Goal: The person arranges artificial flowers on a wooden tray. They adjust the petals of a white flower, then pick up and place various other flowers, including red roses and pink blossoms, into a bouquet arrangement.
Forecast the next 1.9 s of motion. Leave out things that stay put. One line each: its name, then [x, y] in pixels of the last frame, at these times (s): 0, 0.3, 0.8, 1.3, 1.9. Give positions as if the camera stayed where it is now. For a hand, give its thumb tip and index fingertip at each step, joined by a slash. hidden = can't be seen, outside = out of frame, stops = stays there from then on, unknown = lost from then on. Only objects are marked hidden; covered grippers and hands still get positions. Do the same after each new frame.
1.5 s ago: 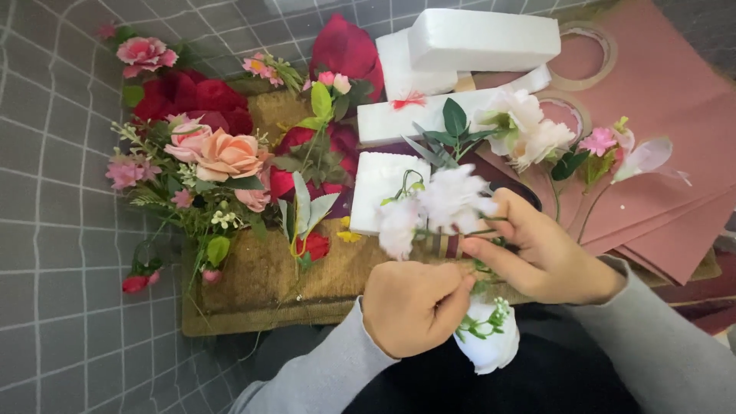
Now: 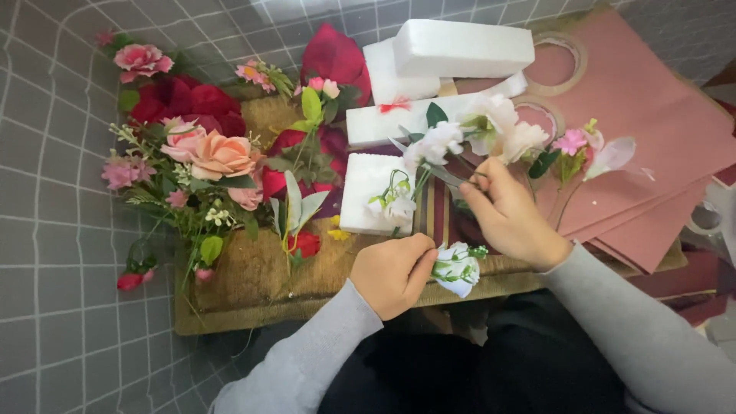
white rose with green sprig: [457, 269] [464, 283] [459, 290] [466, 246] [483, 293]
white ruffled flower stem: [435, 147] [445, 159] [468, 168] [576, 175] [559, 183]
left hand: [436, 250]/[431, 258] [437, 260]/[441, 262] [442, 272]/[433, 270] [437, 249]/[442, 251] [444, 260]/[448, 254]
right hand: [468, 184]/[485, 190] [478, 183]/[487, 195] [526, 187]/[514, 202] [503, 200]/[497, 199] [490, 236]/[482, 231]

